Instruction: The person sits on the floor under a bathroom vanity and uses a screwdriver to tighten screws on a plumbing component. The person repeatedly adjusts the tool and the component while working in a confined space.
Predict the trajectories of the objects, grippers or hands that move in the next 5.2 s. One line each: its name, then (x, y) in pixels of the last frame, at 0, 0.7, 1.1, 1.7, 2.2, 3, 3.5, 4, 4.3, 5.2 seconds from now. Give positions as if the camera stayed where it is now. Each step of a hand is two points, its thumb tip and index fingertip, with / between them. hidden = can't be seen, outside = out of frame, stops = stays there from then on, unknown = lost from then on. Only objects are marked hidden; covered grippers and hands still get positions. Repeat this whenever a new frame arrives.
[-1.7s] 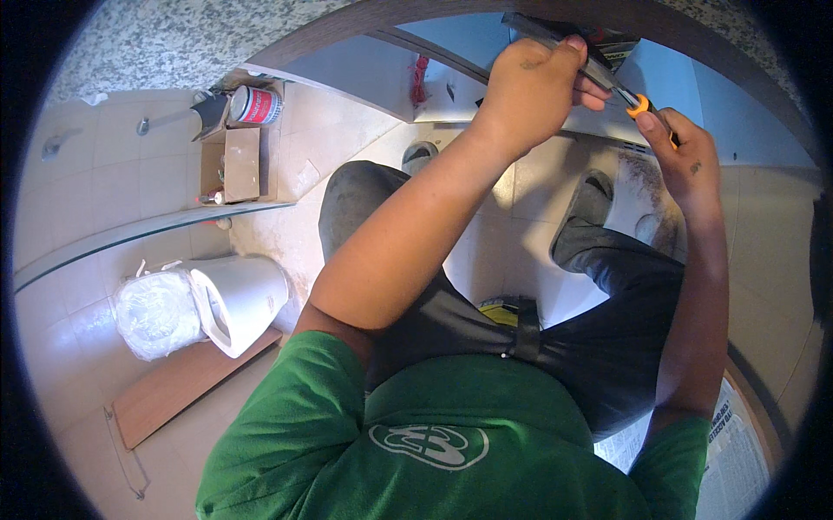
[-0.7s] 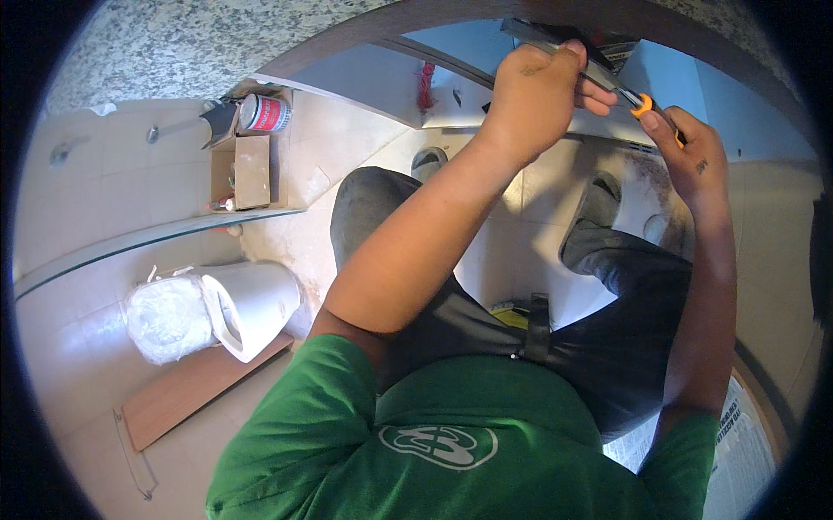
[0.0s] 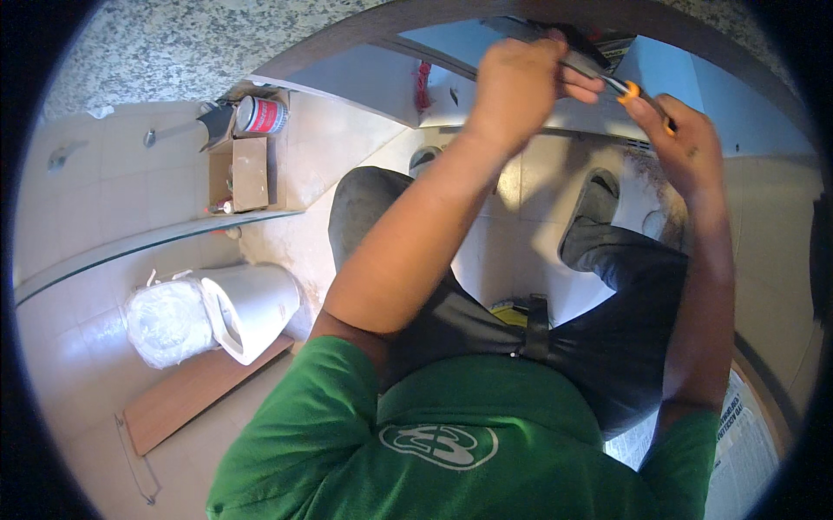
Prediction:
flat metal file with orange and black handle: (595, 71) (597, 78) (602, 78) (584, 74) (573, 67) (549, 70) (589, 74) (576, 71) (569, 68) (568, 64)
left hand: (565, 38)/(579, 63) (566, 45)/(580, 73) (569, 45)/(583, 74) (550, 37)/(570, 76) (534, 32)/(558, 62) (507, 35)/(535, 62) (550, 37)/(573, 75) (540, 35)/(564, 71) (533, 35)/(558, 69) (533, 33)/(558, 65)
right hand: (623, 99)/(650, 127) (628, 110)/(646, 133) (630, 108)/(653, 136) (621, 107)/(650, 132) (611, 101)/(643, 131) (583, 100)/(617, 124) (620, 108)/(648, 134) (607, 103)/(639, 130) (603, 101)/(635, 130) (606, 97)/(640, 125)

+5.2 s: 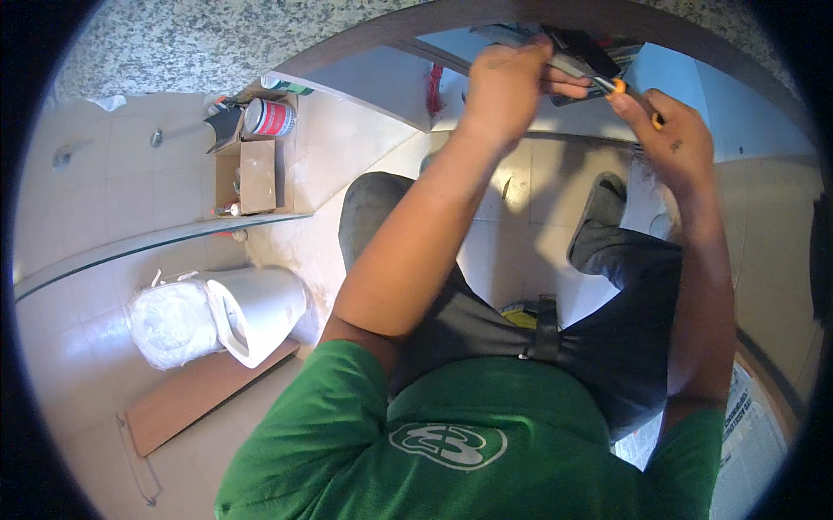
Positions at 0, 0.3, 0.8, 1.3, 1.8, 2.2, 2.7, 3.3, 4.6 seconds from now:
flat metal file with orange and black handle: (582, 69) (588, 70) (572, 68) (581, 72) (537, 65) (638, 114) (686, 167) (648, 150) (674, 146)
left hand: (549, 38)/(573, 69) (549, 42)/(571, 70) (534, 37)/(557, 70) (548, 41)/(565, 68) (505, 38)/(526, 65) (491, 60)/(501, 60) (489, 39)/(498, 20) (497, 37)/(515, 20) (550, 44)/(564, 23)
right hand: (618, 100)/(649, 127) (616, 102)/(645, 125) (603, 99)/(633, 123) (607, 99)/(633, 123) (572, 95)/(605, 114) (671, 154)/(685, 185) (680, 225)/(649, 219) (642, 211)/(640, 192) (669, 186)/(662, 185)

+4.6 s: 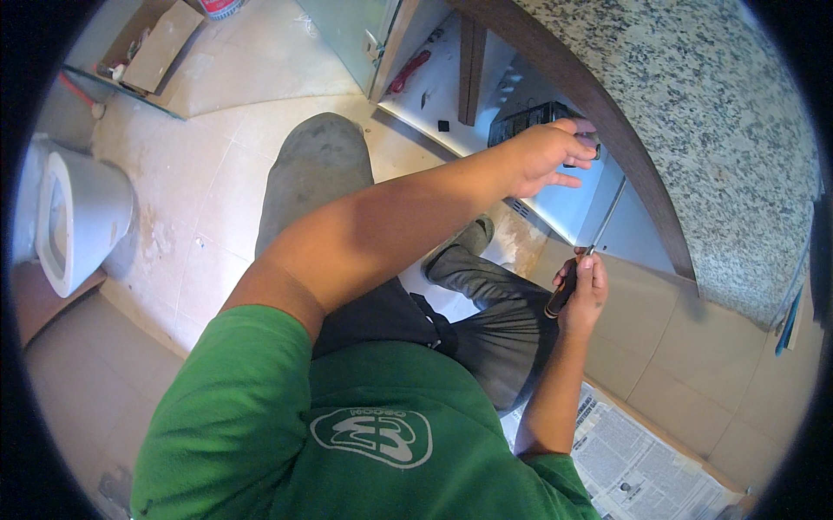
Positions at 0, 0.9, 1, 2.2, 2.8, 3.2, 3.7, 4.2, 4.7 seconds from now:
flat metal file with orange and black handle: (599, 235) (593, 232) (593, 230) (588, 219) (587, 208) (579, 178) (575, 170) (572, 161) (572, 161)
left hand: (593, 148)/(592, 134) (585, 133)/(590, 129) (586, 135)/(591, 130) (568, 107)/(574, 111) (562, 116)/(565, 121) (572, 153)/(566, 162) (579, 140)/(561, 153) (576, 130)/(556, 150) (575, 127)/(564, 147)
right hand: (586, 255)/(574, 251) (581, 253)/(570, 251) (582, 251)/(570, 250) (577, 244)/(567, 241) (578, 231)/(570, 228) (579, 202)/(573, 207) (571, 183)/(563, 188) (572, 172)/(563, 196) (577, 174)/(567, 199)

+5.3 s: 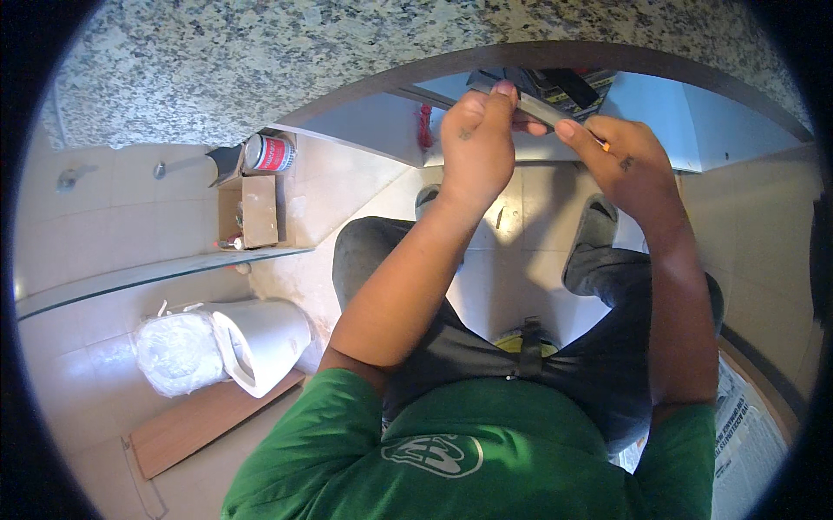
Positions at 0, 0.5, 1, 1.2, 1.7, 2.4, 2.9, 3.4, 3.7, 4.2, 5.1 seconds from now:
flat metal file with orange and black handle: (548, 114) (542, 108) (546, 110) (544, 109) (546, 112) (528, 106) (537, 112) (533, 109) (527, 106) stops
left hand: (505, 81)/(525, 112) (497, 77)/(519, 104) (503, 81)/(530, 106) (502, 80)/(523, 109) (498, 81)/(520, 105) (490, 79)/(516, 104) (493, 83)/(517, 104) (491, 83)/(516, 103) (487, 82)/(511, 103) stops
right hand: (562, 129)/(590, 150) (558, 121)/(588, 137) (562, 121)/(590, 145) (561, 123)/(589, 144) (557, 123)/(584, 142) (548, 121)/(577, 144) (550, 122)/(579, 148) (551, 119)/(587, 151) (546, 120)/(573, 146) (538, 121)/(570, 145) (539, 121)/(578, 154)

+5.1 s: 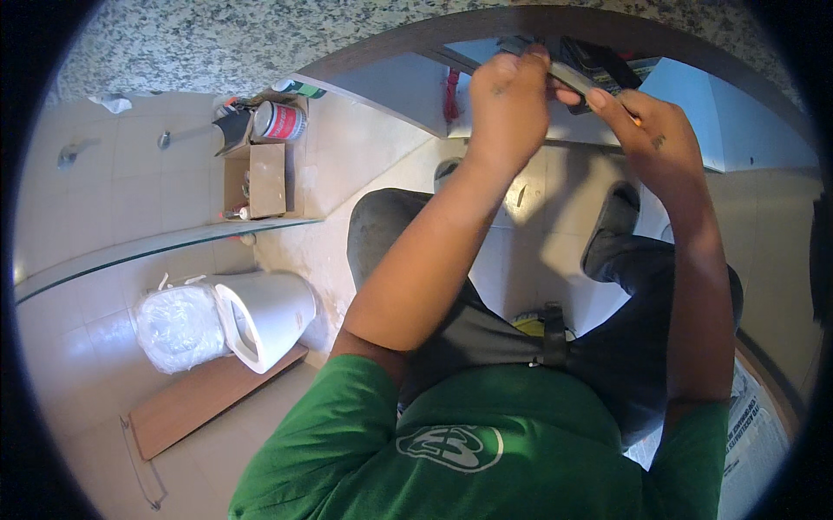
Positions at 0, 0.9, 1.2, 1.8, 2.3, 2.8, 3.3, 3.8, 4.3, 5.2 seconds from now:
flat metal file with orange and black handle: (579, 83) (590, 85) (629, 105) (626, 105) (630, 105) (632, 106) (640, 102) (586, 92) stops
left hand: (538, 51)/(561, 78) (544, 69)/(547, 75) (508, 48)/(517, 39) (506, 50)/(518, 41) (502, 56)/(514, 52) (501, 53)/(513, 42) (490, 65)/(496, 59) (566, 63)/(575, 84) (566, 55)/(584, 99) (560, 50)/(575, 109)
right hand: (596, 98)/(628, 137) (606, 104)/(623, 128) (641, 118)/(669, 157) (637, 116)/(664, 154) (641, 114)/(668, 153) (641, 116)/(669, 154) (646, 115)/(674, 154) (598, 106)/(622, 138) (605, 101)/(628, 138) (594, 107)/(625, 134)

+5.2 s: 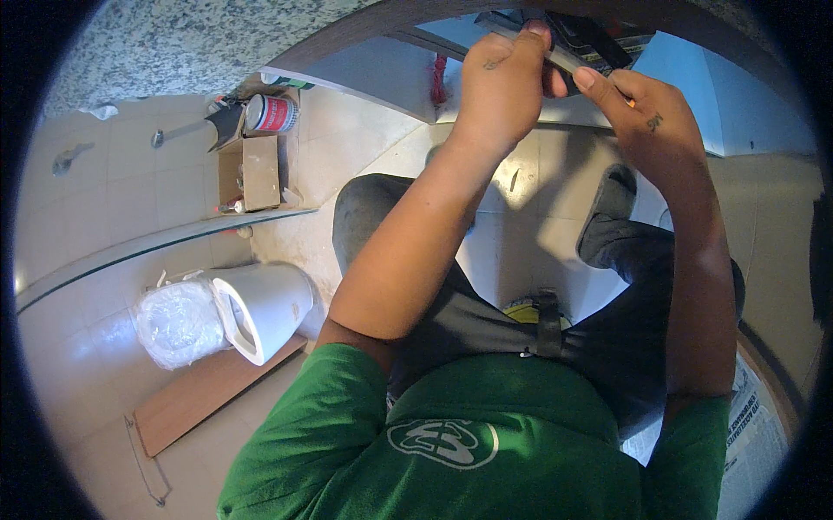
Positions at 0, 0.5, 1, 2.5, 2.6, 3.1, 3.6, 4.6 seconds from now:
flat metal file with orange and black handle: (569, 62) (565, 60) (561, 56) (563, 64) (560, 59) (558, 63) (542, 55) (613, 77)
left hand: (538, 24)/(558, 85) (542, 54)/(547, 70) (531, 24)/(552, 75) (537, 34)/(554, 75) (534, 29)/(550, 68) (530, 31)/(551, 71) (514, 23)/(534, 72) (496, 41)/(507, 32)
right hand: (576, 81)/(613, 111) (581, 76)/(617, 114) (579, 73)/(610, 112) (578, 74)/(614, 117) (577, 72)/(613, 117) (568, 77)/(605, 103) (561, 79)/(593, 104) (626, 93)/(649, 127)

